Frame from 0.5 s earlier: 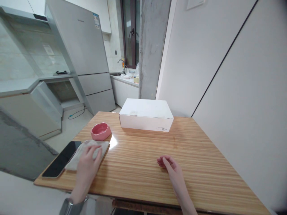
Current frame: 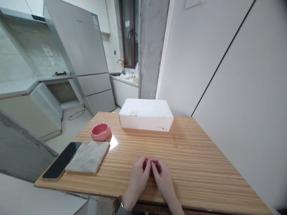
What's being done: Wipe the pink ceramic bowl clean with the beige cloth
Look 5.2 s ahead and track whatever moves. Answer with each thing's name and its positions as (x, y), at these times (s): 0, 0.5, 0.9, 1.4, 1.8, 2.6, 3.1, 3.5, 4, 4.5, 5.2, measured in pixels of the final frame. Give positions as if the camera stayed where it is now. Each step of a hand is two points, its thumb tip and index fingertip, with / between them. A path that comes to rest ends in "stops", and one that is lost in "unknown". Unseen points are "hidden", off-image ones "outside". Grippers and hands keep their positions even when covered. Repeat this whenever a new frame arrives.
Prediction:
pink ceramic bowl: (101, 132) (101, 132) (101, 132) (101, 132) (101, 132) (101, 132) (101, 132) (101, 132) (102, 131) (127, 133) (148, 138)
left hand: (151, 160)/(153, 164) (151, 161)/(154, 166) (151, 162)/(153, 166) (151, 162)/(153, 166) (151, 162)/(153, 167) (151, 161)/(153, 166) (132, 154)/(131, 157) (103, 133)/(89, 121) (107, 134)/(97, 125) (131, 138)/(122, 126) (152, 146)/(142, 129)

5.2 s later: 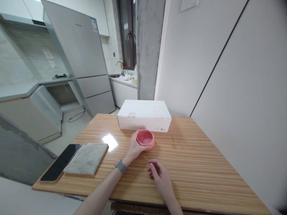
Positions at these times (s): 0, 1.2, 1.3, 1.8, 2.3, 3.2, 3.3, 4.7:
beige cloth: (87, 158) (87, 158) (87, 158) (91, 156) (136, 159) (147, 150) (153, 153) (171, 142)
left hand: (150, 147)/(140, 130) (124, 145)/(122, 139) (113, 150)/(111, 147) (103, 158)/(102, 161) (139, 157)/(136, 163) (147, 162)/(150, 150) (155, 161)/(158, 151) (148, 147)/(141, 130)
right hand: (150, 164)/(148, 164) (150, 164)/(148, 165) (150, 164)/(148, 165) (150, 164)/(147, 166) (148, 165)/(146, 164) (151, 169)/(151, 157) (160, 162)/(157, 157) (174, 142)/(173, 140)

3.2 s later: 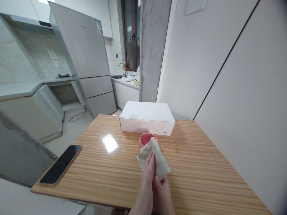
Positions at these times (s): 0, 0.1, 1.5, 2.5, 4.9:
pink ceramic bowl: (147, 140) (147, 140) (147, 143) (149, 146) (148, 144)
beige cloth: (155, 158) (160, 160) (177, 148) (156, 150) (154, 147)
left hand: (151, 168)/(153, 155) (159, 167)/(162, 156) (151, 152)/(144, 133) (150, 151)/(147, 136) (142, 138)/(153, 139)
right hand: (154, 175)/(154, 162) (163, 168)/(160, 162) (179, 147)/(177, 145) (147, 158)/(150, 160) (145, 152)/(143, 155)

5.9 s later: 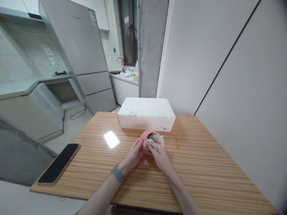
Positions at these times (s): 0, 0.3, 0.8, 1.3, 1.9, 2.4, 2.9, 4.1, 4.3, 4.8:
beige cloth: (155, 142) (154, 143) (154, 146) (153, 142) (157, 141) (153, 144) (152, 146) (154, 145) (149, 146) (151, 148)
right hand: (147, 142)/(148, 151) (147, 142)/(147, 150) (146, 146)/(148, 156) (148, 138)/(145, 139) (152, 137)/(149, 138) (143, 147)/(142, 149) (150, 140)/(148, 151) (152, 135)/(149, 143) (145, 141)/(145, 151) (149, 137)/(146, 146)

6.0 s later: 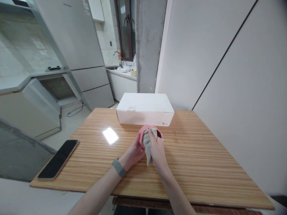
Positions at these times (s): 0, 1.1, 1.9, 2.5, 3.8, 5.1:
pink ceramic bowl: (149, 136) (151, 138) (148, 143) (149, 139) (148, 139) (151, 139)
right hand: (149, 129)/(146, 138) (151, 130)/(149, 140) (146, 134)/(146, 143) (154, 130)/(150, 136) (154, 129)/(151, 135) (146, 134)/(145, 145)

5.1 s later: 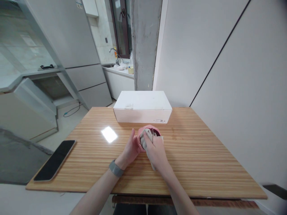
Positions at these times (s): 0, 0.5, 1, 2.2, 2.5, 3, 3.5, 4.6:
pink ceramic bowl: (148, 137) (147, 138) (149, 136) (148, 138) (145, 139) (144, 136) stops
beige cloth: (147, 140) (145, 142) (147, 141) (166, 127) (159, 130) (159, 134) stops
left hand: (136, 130)/(149, 134) (139, 131)/(150, 133) (140, 133)/(147, 133) (137, 131)/(146, 130) (135, 130)/(146, 130) (134, 130)/(143, 128) (134, 130)/(143, 129) (138, 133)/(142, 126)
right hand: (144, 132)/(142, 143) (142, 133)/(139, 142) (147, 131)/(142, 138) (169, 124)/(166, 122) (162, 128)/(157, 126) (161, 132)/(158, 129) stops

